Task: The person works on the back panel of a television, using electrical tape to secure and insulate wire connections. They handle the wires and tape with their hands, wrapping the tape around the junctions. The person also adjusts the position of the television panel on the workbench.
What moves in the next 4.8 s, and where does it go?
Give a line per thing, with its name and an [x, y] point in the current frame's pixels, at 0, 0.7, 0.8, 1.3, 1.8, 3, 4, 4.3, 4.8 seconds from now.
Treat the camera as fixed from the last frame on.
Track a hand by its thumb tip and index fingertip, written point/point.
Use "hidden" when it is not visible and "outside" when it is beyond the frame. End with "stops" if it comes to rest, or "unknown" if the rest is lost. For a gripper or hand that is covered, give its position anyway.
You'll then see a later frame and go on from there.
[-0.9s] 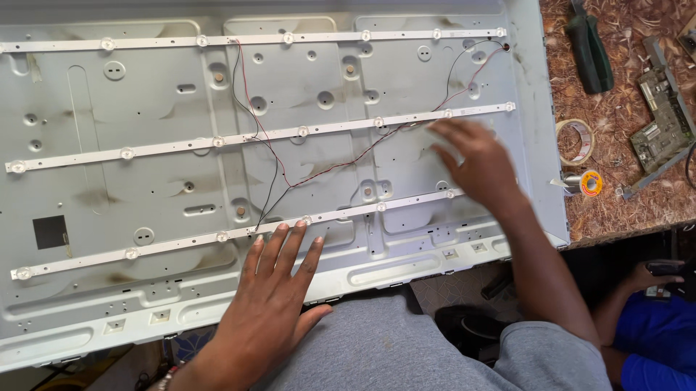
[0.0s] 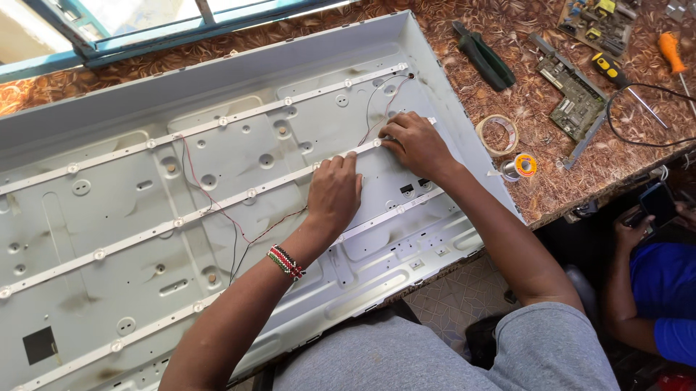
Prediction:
white LED backlight strip: [251, 193] [253, 190] [251, 189] [261, 194] [266, 193] [252, 193] [241, 199] [250, 196] [237, 200]
left hand: [358, 176]/[352, 158] [362, 186]/[347, 161] [362, 187]/[351, 162] [370, 189]/[363, 163] [377, 202]/[355, 168] [381, 197]/[372, 165] [360, 227]/[342, 183] [275, 288]/[237, 243] [89, 302]/[24, 284]
right hand: [381, 142]/[382, 136] [381, 137]/[384, 135] [381, 136]/[385, 134] [385, 144]/[387, 133] [387, 142]/[386, 137] [388, 140]/[385, 129] [377, 142]/[377, 136] [377, 147]/[375, 138] [401, 147]/[396, 131]

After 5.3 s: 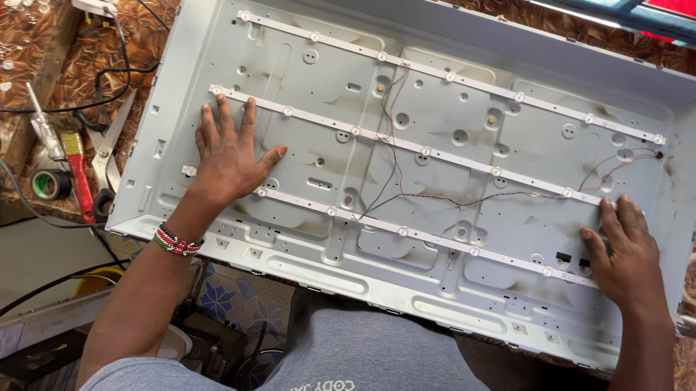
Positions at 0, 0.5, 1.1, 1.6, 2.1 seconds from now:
white LED backlight strip: [426, 151] [427, 148] [427, 144] [437, 141] [446, 142]
left hand: [282, 146]/[248, 99] [282, 145]/[248, 97] [285, 143]/[251, 94] [295, 142]/[260, 92] [302, 145]/[266, 95]
right hand: [588, 234]/[605, 201] [575, 233]/[619, 199] [577, 232]/[611, 197] [584, 230]/[618, 194] [590, 231]/[637, 192]

